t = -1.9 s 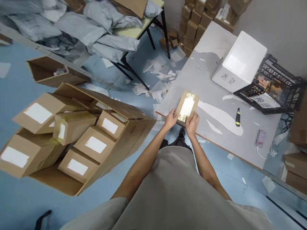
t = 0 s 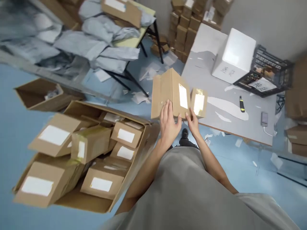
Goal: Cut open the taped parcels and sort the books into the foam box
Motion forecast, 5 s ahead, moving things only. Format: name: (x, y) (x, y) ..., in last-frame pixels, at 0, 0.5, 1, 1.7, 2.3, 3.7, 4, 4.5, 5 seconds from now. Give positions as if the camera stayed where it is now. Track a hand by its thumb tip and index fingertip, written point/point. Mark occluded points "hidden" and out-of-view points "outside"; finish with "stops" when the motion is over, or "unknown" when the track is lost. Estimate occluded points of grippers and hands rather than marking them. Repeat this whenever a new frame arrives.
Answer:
large taped cardboard parcel: (172, 95) (219, 101) (217, 104) (216, 106) stops
narrow cardboard parcel with yellow tape: (91, 143) (91, 143) (91, 143) (91, 143) (86, 133) (229, 114) stops
left hand: (180, 114)/(172, 100) (224, 119)/(230, 113) (201, 115)/(204, 110) (85, 164)/(85, 165) (67, 150)/(69, 146) (197, 101)/(199, 95) (125, 126)/(122, 121) (55, 166)/(50, 166) (50, 153)/(39, 153)

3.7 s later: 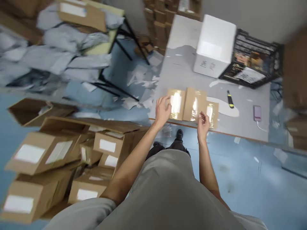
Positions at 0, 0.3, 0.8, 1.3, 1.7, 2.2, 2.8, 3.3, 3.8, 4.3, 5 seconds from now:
taped cardboard parcel with white labels: (41, 153) (41, 153) (41, 153) (26, 158) (62, 112) (240, 111) (228, 118) (225, 115) stops
long taped cardboard parcel with one label: (29, 198) (29, 198) (29, 198) (29, 198) (29, 198) (29, 198) (29, 198) (29, 198) (29, 198) (26, 198) (118, 91)
left hand: (168, 105)/(171, 98) (88, 142)/(83, 137) (25, 189)/(24, 188) (15, 178)/(7, 178) (29, 129)/(25, 114) (228, 101)/(231, 86) (216, 114)/(220, 111) (118, 134)/(118, 128) (44, 211)/(38, 217) unknown
right hand: (199, 116)/(200, 113) (122, 117)/(126, 111) (38, 155)/(56, 141) (17, 148)/(34, 137) (92, 131)/(108, 111) (257, 143)/(255, 130) (228, 130)/(229, 128) (151, 122)/(153, 113) (36, 201)/(52, 183) (31, 193)/(41, 174) (134, 136)/(151, 111)

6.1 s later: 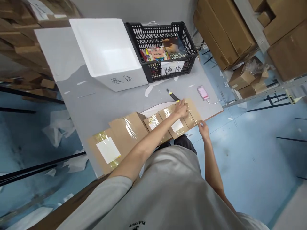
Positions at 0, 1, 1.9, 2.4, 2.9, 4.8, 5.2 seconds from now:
cardboard parcel with yellow tape and several white labels: (106, 151) (106, 151) hidden hidden (102, 131) (82, 115) (82, 115)
large taped cardboard parcel: (130, 132) (130, 132) (130, 132) (137, 132) (130, 128) (116, 107) (116, 108)
narrow cardboard parcel with yellow tape: (154, 124) (154, 124) (154, 124) (162, 126) (153, 122) (143, 103) (142, 103)
taped cardboard parcel with white labels: (174, 122) (174, 122) (174, 122) (174, 119) (169, 110) stops
long taped cardboard parcel with one label: (190, 114) (188, 112) (190, 111) (188, 109) (181, 97) stops
black and yellow utility knife: (173, 96) (182, 92) hidden hidden (197, 109) stops
left hand: (187, 112)/(188, 105) (188, 121)/(183, 113) unknown

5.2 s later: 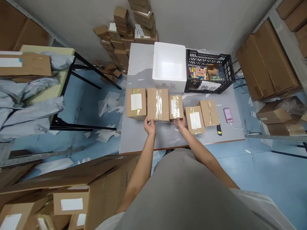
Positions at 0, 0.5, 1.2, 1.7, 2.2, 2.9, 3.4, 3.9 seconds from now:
cardboard parcel with yellow tape and several white labels: (136, 102) (136, 102) (136, 102) (136, 102) (136, 102) (134, 103) (131, 103) (134, 124)
taped cardboard parcel with white labels: (195, 120) (195, 120) (196, 119) (192, 102) stops
long taped cardboard parcel with one label: (210, 113) (210, 113) (209, 111) (206, 104) (202, 97) (205, 98) stops
left hand: (152, 116)/(148, 115) (153, 114)/(148, 114) (198, 131)/(190, 124) (190, 112)/(185, 110) (184, 112)/(181, 112) (146, 112)/(136, 106) (134, 111)/(121, 109) (123, 142)/(106, 136)
right hand: (177, 116)/(182, 113) (176, 115)/(181, 111) (211, 120)/(216, 118) unknown

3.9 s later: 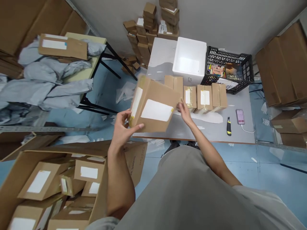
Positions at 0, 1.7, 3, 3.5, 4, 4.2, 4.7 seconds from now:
cardboard parcel with yellow tape and several white labels: (153, 107) (193, 116) (193, 127) stops
left hand: (143, 121)/(130, 113) (183, 121)/(180, 118) (179, 127)/(177, 124) (181, 133)/(180, 128) (181, 128)/(180, 127) (177, 129)/(177, 128) (180, 137)/(179, 132)
right hand: (179, 103)/(179, 99) (205, 126)/(203, 121) (209, 128)/(209, 124) (205, 133)/(204, 128) unknown

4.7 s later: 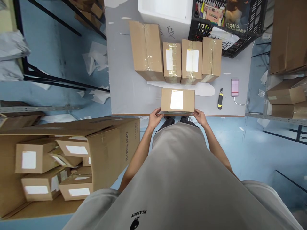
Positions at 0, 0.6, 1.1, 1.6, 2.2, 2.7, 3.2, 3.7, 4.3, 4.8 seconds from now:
cardboard parcel with yellow tape and several white labels: (177, 102) (176, 104) (175, 105) (177, 103) (174, 103) (174, 103) (177, 100) (181, 98) (180, 99) (189, 99)
left hand: (164, 114)/(163, 108) (160, 107)/(158, 102) (161, 112)/(161, 107) (160, 106)/(161, 103) (162, 107)/(161, 106) (161, 104)/(156, 99) (161, 100)/(159, 99) (172, 99)/(170, 98) (166, 96)/(165, 97) (174, 97)/(175, 102)
right hand: (192, 113)/(190, 109) (192, 105)/(192, 103) (190, 112)/(190, 107) (190, 105)/(190, 101) (186, 110)/(187, 105) (190, 103)/(190, 100) (190, 100)/(192, 96) (191, 98)/(192, 92) (190, 99)/(189, 97) (209, 99)/(209, 96)

